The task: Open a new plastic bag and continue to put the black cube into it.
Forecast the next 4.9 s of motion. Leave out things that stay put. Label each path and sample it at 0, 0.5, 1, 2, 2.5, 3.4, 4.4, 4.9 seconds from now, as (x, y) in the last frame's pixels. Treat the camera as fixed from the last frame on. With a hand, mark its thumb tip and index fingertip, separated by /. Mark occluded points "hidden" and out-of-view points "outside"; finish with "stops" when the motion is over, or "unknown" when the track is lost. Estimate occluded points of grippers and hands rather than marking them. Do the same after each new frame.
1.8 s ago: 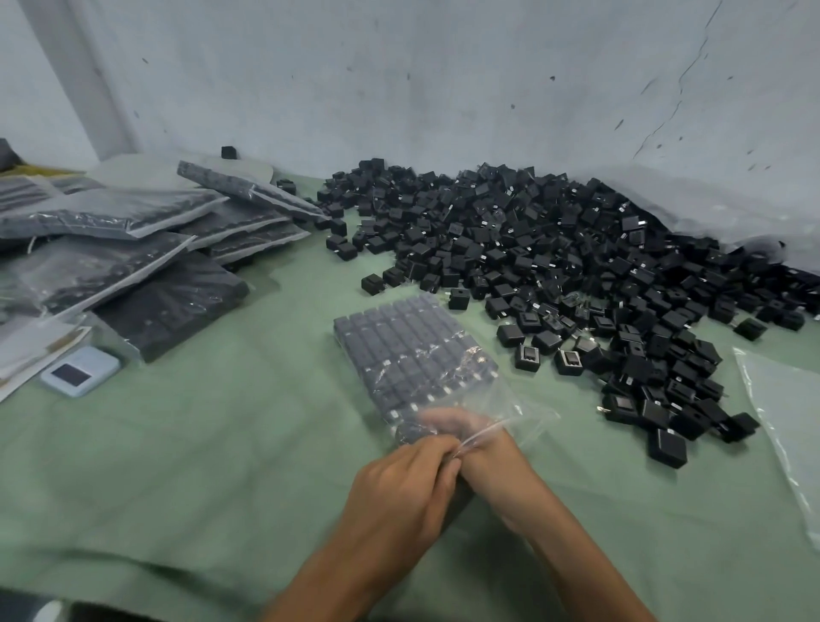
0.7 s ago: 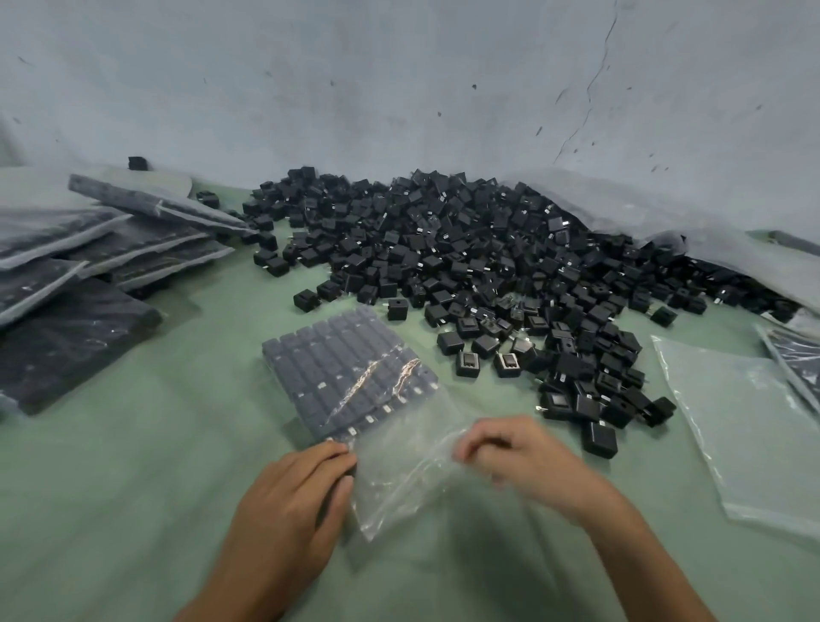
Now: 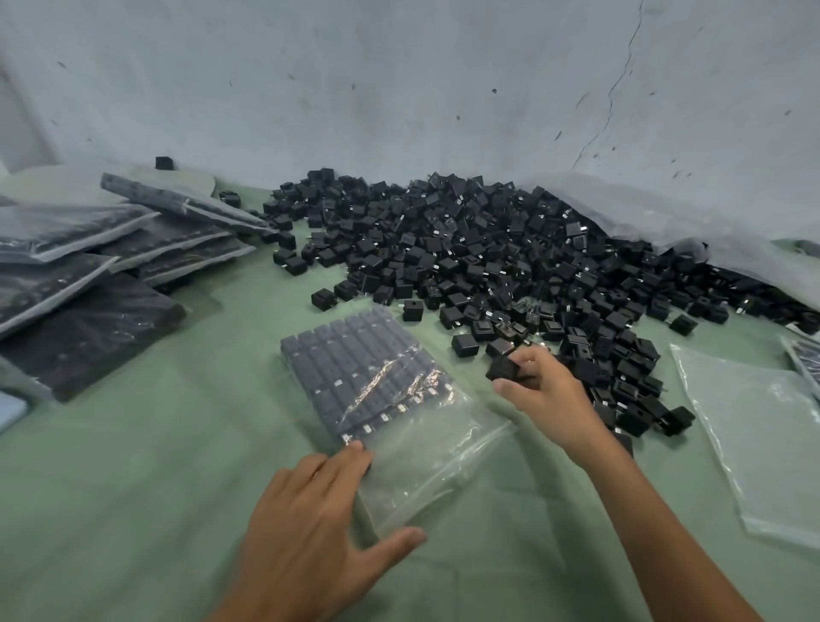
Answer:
black cube charger: (502, 369) (438, 494) (423, 472) (382, 449) hidden hidden hidden hidden
black cube charger: (520, 371) (520, 371) (520, 371) (520, 371) (520, 371) (524, 399) hidden hidden
left hand: (420, 530)/(369, 465) (391, 509)/(373, 506) (379, 509)/(383, 508) (364, 460)/(370, 442) (407, 491)/(385, 457) (404, 478)/(389, 475) (397, 470)/(382, 459) (405, 492)/(407, 452)
right hand: (495, 381)/(503, 367) (445, 517)/(435, 479) (402, 488)/(396, 475) (389, 459)/(362, 438) (434, 493)/(398, 478) (519, 400)/(522, 377) (403, 461)/(394, 436) (400, 437)/(390, 435)

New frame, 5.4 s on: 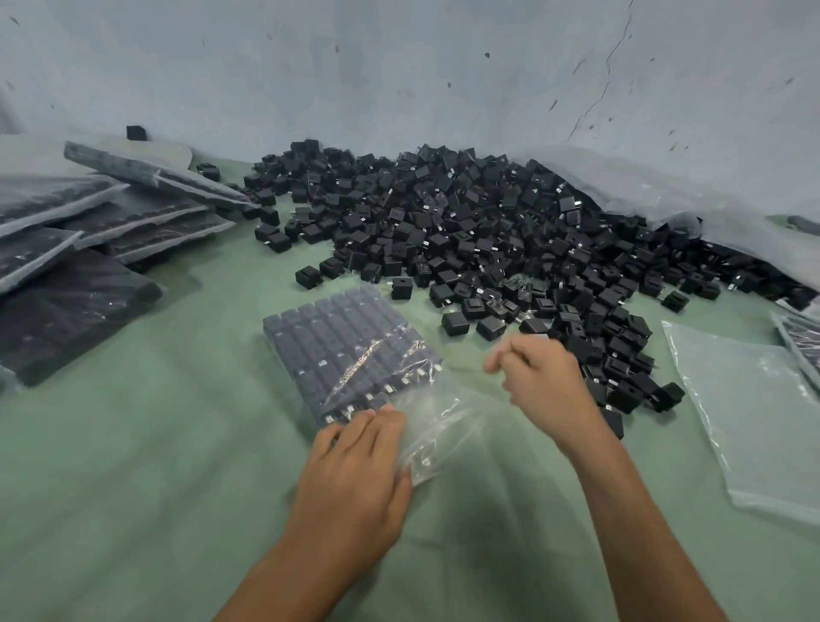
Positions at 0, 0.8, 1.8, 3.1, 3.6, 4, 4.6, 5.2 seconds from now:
black cube charger: (455, 323) (470, 327) (430, 427) hidden hidden hidden hidden hidden
black cube charger: (562, 390) (562, 390) (562, 390) (562, 390) (562, 390) (562, 390) (558, 400) (449, 447)
left hand: (401, 471)/(395, 429) (402, 479)/(397, 430) (417, 425)/(413, 427) (420, 438)/(421, 419) (420, 441)/(422, 423) (418, 442)/(419, 431) (424, 453)/(416, 442) (429, 412)/(422, 424)
right hand: (506, 363)/(482, 374) (475, 322)/(478, 311) (411, 428)/(403, 416) (421, 434)/(400, 397) (422, 433)/(408, 393) (509, 432)/(495, 426) (559, 415)/(559, 393) (442, 471)/(443, 429)

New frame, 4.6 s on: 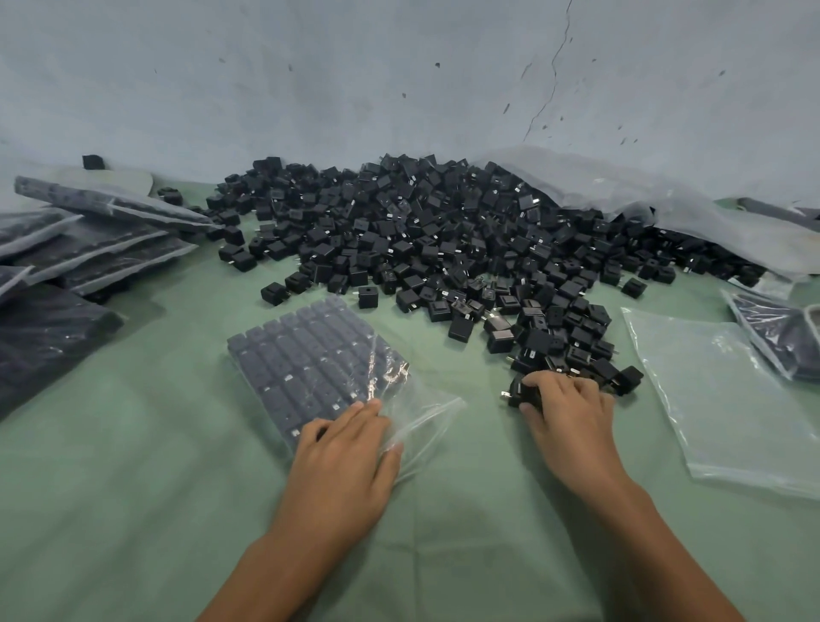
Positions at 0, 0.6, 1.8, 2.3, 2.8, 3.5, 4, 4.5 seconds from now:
black cube charger: (524, 392) (416, 449) hidden hidden hidden hidden hidden hidden
black cube charger: (568, 412) (568, 412) (568, 412) (568, 412) (568, 412) (577, 414) (507, 428) (455, 434)
left hand: (392, 457)/(385, 446) (392, 415)/(388, 428) (391, 426)/(405, 397) (398, 421)/(401, 381) (394, 427)/(399, 383) (397, 425)/(399, 396) (393, 422)/(398, 410) (387, 393)/(405, 392)
right hand: (526, 406)/(524, 386) (410, 472)/(407, 431) (382, 427)/(380, 399) (392, 426)/(390, 388) (395, 429)/(386, 403) (561, 409)/(571, 390) (505, 413)/(496, 419) (450, 414)/(453, 415)

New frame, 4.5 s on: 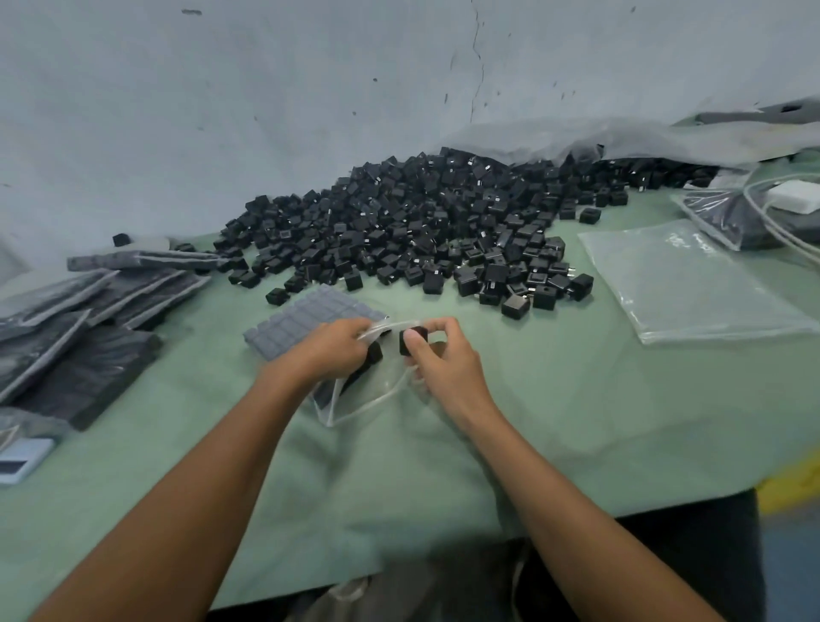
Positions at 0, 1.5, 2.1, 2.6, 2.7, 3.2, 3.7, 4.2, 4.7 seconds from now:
black cube charger: (413, 341) (386, 348) (387, 350) hidden hidden hidden hidden hidden hidden
black cube charger: (515, 307) (515, 307) (515, 307) (515, 307) (515, 307) (514, 305) (479, 315) (424, 334) (401, 354)
left hand: (367, 337)/(384, 337) (370, 351)/(379, 359) (371, 349)/(376, 359) (376, 344)/(380, 349) (379, 341)/(383, 348) (377, 347)/(382, 355) (368, 353)/(382, 362) (385, 336)/(380, 351) (373, 335)/(384, 319)
right hand: (409, 331)/(417, 335) (402, 356)/(400, 344) (401, 352)/(400, 340) (421, 343)/(420, 349) (453, 324)/(454, 331) (490, 328)/(492, 311) (479, 314)/(477, 308) (433, 336)/(416, 316) (398, 367)/(398, 349)

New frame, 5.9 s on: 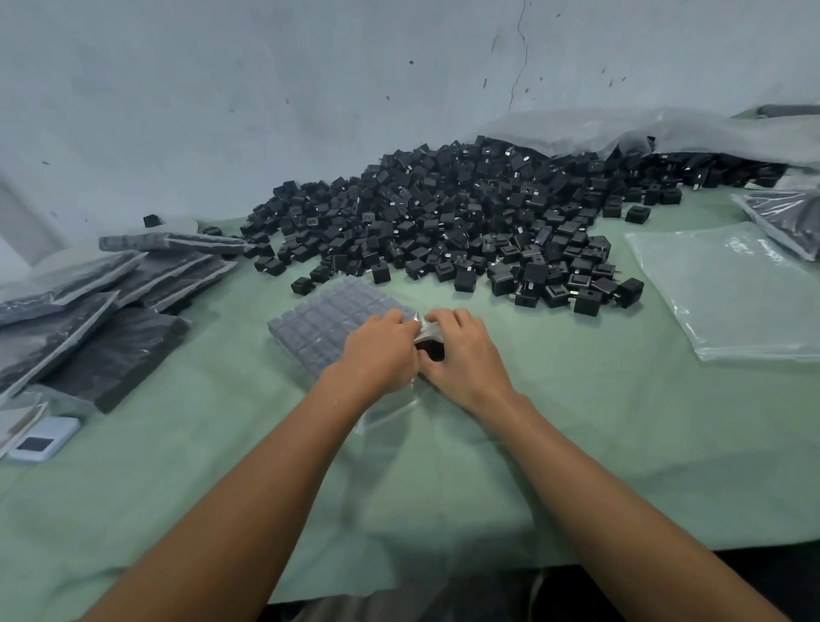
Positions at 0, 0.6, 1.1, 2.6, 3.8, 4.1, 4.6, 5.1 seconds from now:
black cube charger: (587, 303) (587, 303) (587, 303) (587, 303) (521, 312) (519, 315) (476, 350) (406, 376)
left hand: (416, 337)/(418, 323) (424, 333)/(424, 316) (434, 335)/(434, 319) (417, 354)/(420, 317) (392, 392)/(371, 354) (386, 404)/(368, 397) (382, 401)/(362, 412) (385, 393)/(373, 402)
right hand: (421, 351)/(429, 320) (426, 349)/(439, 338) (426, 349)/(437, 336) (425, 342)/(442, 338) (507, 321)/(521, 290) (504, 328)/(515, 306) (452, 354)/(460, 340) (397, 383)/(403, 371)

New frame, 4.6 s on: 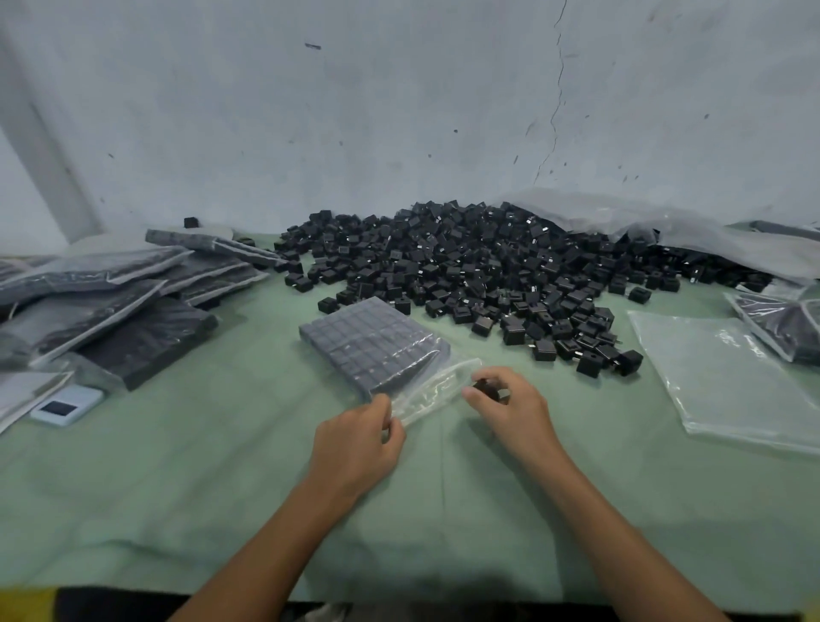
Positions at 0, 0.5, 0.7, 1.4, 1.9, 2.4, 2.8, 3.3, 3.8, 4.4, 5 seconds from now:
black cube charger: (487, 389) (419, 402) hidden hidden hidden hidden hidden hidden hidden hidden hidden
left hand: (394, 420)/(376, 427) (401, 413)/(388, 419) (402, 422)/(387, 426) (371, 420)/(348, 409) (390, 437)/(378, 427) (393, 439)/(381, 416) (398, 442)/(388, 406) (404, 432)/(390, 410) (414, 425)/(391, 402) (412, 425)/(392, 403) (408, 421)/(391, 405)
right hand: (466, 388)/(474, 376) (410, 407)/(417, 397) (408, 414)/(396, 400) (408, 416)/(387, 401) (422, 420)/(401, 403) (422, 422)/(401, 406) (456, 401)/(435, 394) (512, 364)/(525, 335) (523, 366)/(533, 341) (525, 362)/(531, 357) (527, 344)/(535, 332)

